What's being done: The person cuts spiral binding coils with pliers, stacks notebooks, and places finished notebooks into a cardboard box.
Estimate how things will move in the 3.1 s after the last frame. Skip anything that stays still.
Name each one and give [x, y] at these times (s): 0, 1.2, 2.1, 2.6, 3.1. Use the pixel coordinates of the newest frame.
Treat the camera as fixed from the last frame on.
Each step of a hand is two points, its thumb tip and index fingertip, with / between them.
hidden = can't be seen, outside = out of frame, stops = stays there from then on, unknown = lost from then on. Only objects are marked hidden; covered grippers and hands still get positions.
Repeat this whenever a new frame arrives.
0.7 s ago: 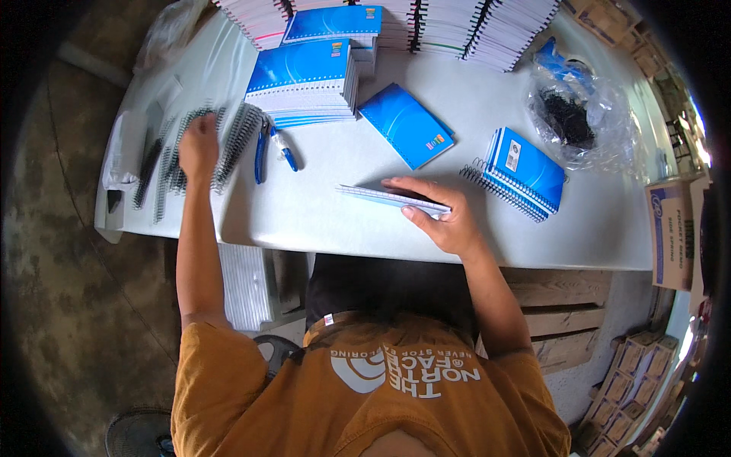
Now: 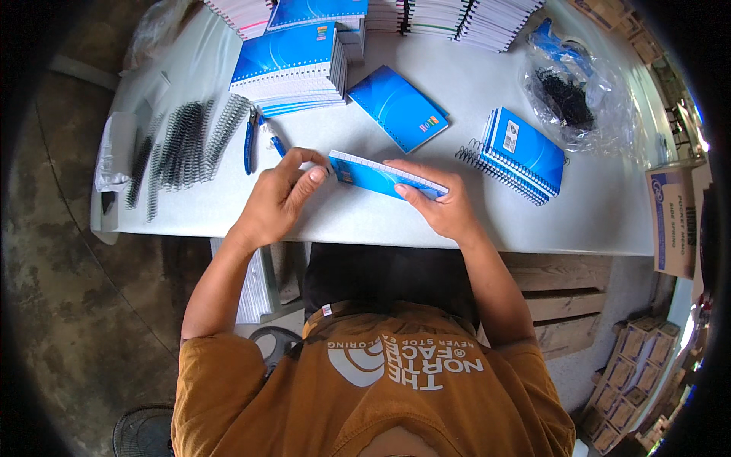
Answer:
blue punched notebook: [386, 178] [368, 218] [366, 227] [381, 226] [375, 207]
black spiral binding coil: [316, 168] [275, 182] [307, 202] [309, 188] [309, 172]
left hand: [326, 175]/[320, 167] [353, 260]/[323, 203] [354, 271]/[320, 209] [390, 278]/[358, 203] [397, 243]/[378, 191]
right hand: [399, 191]/[389, 164] [379, 223]/[367, 197] [372, 233]/[364, 188] [361, 239]/[364, 176] [371, 214]/[384, 158]

